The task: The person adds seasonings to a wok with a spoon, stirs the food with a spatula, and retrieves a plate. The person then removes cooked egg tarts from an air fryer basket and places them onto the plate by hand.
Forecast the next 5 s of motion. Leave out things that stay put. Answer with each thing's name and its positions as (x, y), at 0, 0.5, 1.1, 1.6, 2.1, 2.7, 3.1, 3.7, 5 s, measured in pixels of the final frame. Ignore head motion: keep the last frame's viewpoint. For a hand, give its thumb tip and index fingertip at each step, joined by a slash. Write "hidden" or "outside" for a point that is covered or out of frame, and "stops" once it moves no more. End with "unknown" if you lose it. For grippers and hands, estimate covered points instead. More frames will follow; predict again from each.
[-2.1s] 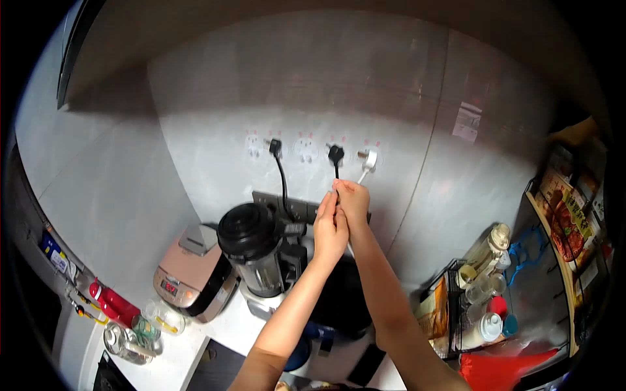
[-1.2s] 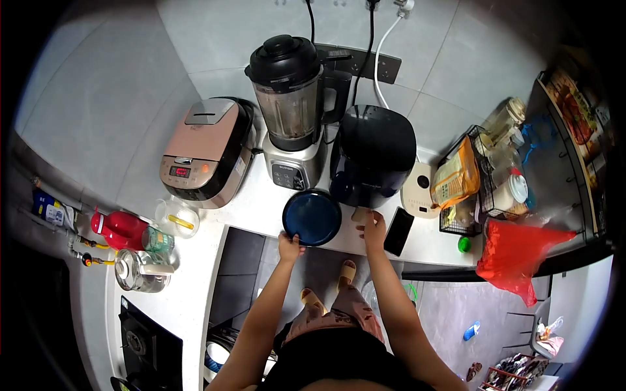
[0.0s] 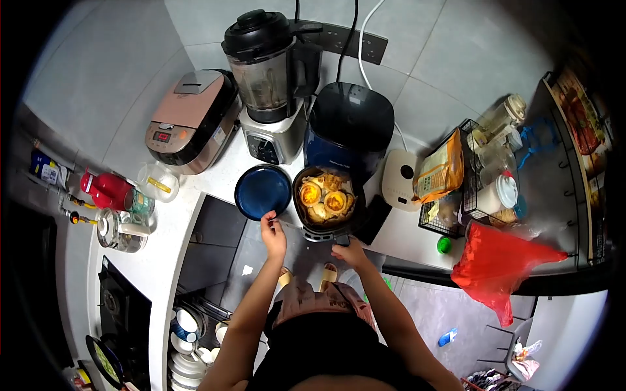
dark blue plate: (263, 193) (261, 192) (178, 290) (154, 321) (155, 321) (156, 331) (149, 331) (150, 327) (154, 330)
black air fryer basket: (328, 201) (321, 220) (196, 255) (145, 286) (140, 277) (128, 283) stops
round egg tart: (335, 202) (329, 220) (207, 249) (153, 282) (144, 272) (145, 274) (149, 274) (128, 326) (137, 329)
round egg tart: (311, 194) (302, 220) (193, 263) (152, 296) (148, 290) (150, 289) (150, 289) hidden (145, 290)
left hand: (275, 220)/(273, 212) (255, 213)/(256, 215) (187, 312)/(190, 311) (164, 337)/(167, 338) (166, 336)/(168, 334) (168, 343)/(169, 341) (160, 345)/(161, 344) (156, 345)/(158, 343) (162, 350)/(163, 348)
right hand: (333, 246)/(334, 247) (345, 264)/(346, 261) (244, 276)/(247, 274) (175, 290)/(180, 286) (159, 272)/(163, 260) (148, 272)/(139, 269) (154, 273)/(139, 268) (136, 327)/(119, 322) (150, 289)/(134, 288)

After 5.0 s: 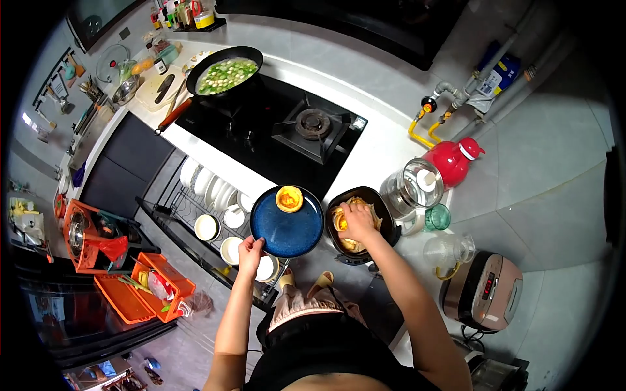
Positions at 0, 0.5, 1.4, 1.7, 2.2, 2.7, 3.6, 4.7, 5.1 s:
dark blue plate: (287, 222) (302, 231) (292, 225) (296, 224) (290, 224) (293, 223) (280, 225) (290, 228) (293, 226)
round egg tart: (289, 198) (293, 200) (302, 203) (306, 202) (298, 202) (302, 201) (285, 204) (298, 207) (301, 205)
round egg tart: (340, 221) (287, 215) (275, 212) (280, 210) (272, 212) (276, 210) (261, 216) (272, 216) (276, 214)
golden baked pastry piece: hidden hidden (356, 207) (314, 224) (299, 227) (300, 226) (289, 228) (306, 233) (310, 230)
golden baked pastry piece: hidden hidden hidden hidden (355, 212) (318, 222) (275, 247) (283, 248) (287, 246)
golden baked pastry piece: hidden hidden hidden hidden hidden hidden (342, 216) (293, 231) (296, 228)
golden baked pastry piece: hidden hidden hidden hidden hidden hidden hidden (347, 235) (325, 224)
left hand: (262, 238)/(265, 241) (277, 240)/(279, 244) (267, 239)/(268, 245) (271, 237)/(272, 243) (264, 240)/(267, 244) (268, 238)/(271, 242) (256, 244)/(258, 247) (265, 244)/(268, 247) (269, 242)/(272, 245)
right hand: (343, 232)/(344, 204) (288, 228)/(287, 195) (352, 215)/(368, 206) (315, 239)/(325, 216) (349, 218)/(360, 216) (316, 232)/(327, 210) (343, 225)/(350, 215) (350, 245)/(355, 232) (326, 236)/(330, 217)

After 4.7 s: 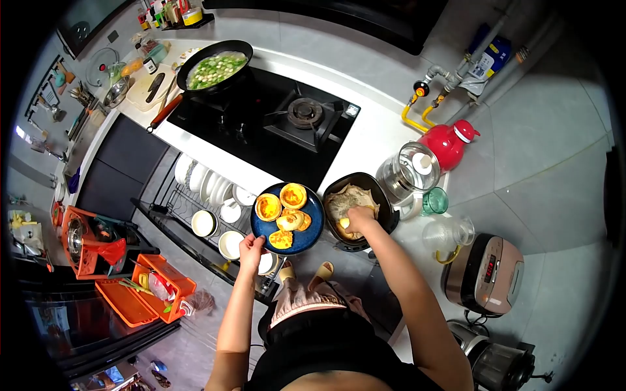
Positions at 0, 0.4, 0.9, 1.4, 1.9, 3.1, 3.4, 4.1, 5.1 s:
dark blue plate: (287, 218) (289, 215) (288, 215) (284, 214) (287, 212) (287, 211) (285, 209) (290, 174) (302, 172)
black air fryer basket: (357, 210) (357, 210) (357, 210) (357, 210) (357, 210) (357, 210) (357, 210) (357, 208) (354, 228)
round egg tart: (293, 195) (296, 193) (293, 193) (289, 191) (293, 190) (293, 187) (291, 185) (288, 157) (305, 152)
round egg tart: (268, 206) (271, 204) (269, 204) (265, 204) (268, 202) (268, 199) (266, 198) (272, 169) (289, 166)
golden baked pastry piece: (281, 239) (284, 236) (279, 235) (276, 234) (278, 232) (279, 230) (277, 230) (289, 190) (291, 190)
golden baked pastry piece: (290, 221) (292, 217) (290, 216) (287, 215) (289, 214) hidden hidden (294, 173) (304, 169)
golden baked pastry piece: (344, 223) (322, 211) (300, 232) (297, 230) (298, 230) (297, 230) (299, 214) (302, 184) (306, 185)
golden baked pastry piece: hidden hidden (355, 214) (339, 195) (312, 208) (310, 196) (309, 196) (307, 165) (317, 163)
golden baked pastry piece: hidden hidden (344, 231) (344, 231) (344, 231) (290, 210) (273, 214) (283, 179) (295, 179)
left hand: (262, 235)/(265, 238) (266, 233)/(269, 236) (264, 233)/(269, 234) (261, 233)/(266, 234) (263, 230)/(266, 233) (264, 229)/(268, 232) (263, 227)/(267, 228) (274, 192)/(278, 197) (285, 204)/(293, 211)
right hand: (348, 232)/(353, 219) (323, 222)/(326, 203) (360, 211)/(356, 204) (335, 204)/(345, 175) (342, 210)/(351, 204) (288, 220)/(293, 194) (280, 220)/(283, 200) (385, 220)/(387, 213) (362, 274)/(372, 269)

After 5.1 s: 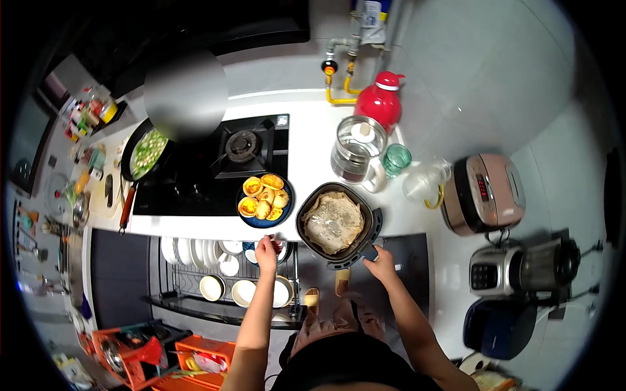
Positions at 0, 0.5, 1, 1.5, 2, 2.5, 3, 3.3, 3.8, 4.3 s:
black air fryer basket: (336, 223) (439, 300) (460, 351) (476, 337) (473, 331) stops
pull-out dish rack drawer: (227, 278) (227, 278) (227, 278) (227, 278) (227, 278) (220, 282) (209, 278) (208, 275) (206, 269) (211, 252)
left hand: (264, 235)/(275, 237) (392, 294)/(395, 300) (454, 351)/(449, 356) (451, 348)/(466, 336) (415, 321)/(426, 311) (230, 322)/(220, 313) (221, 314)/(210, 308) (219, 310)/(207, 304) (217, 301)/(204, 290) (219, 278)/(206, 264)
right hand: (364, 259)/(371, 250) (413, 339)/(420, 338) (432, 371)/(431, 373) (469, 337)/(465, 338) (435, 328)/(447, 320) (283, 306)/(281, 297) (247, 296)/(247, 290) (244, 292)/(244, 287) (244, 287)/(244, 283) (242, 271)/(243, 266)

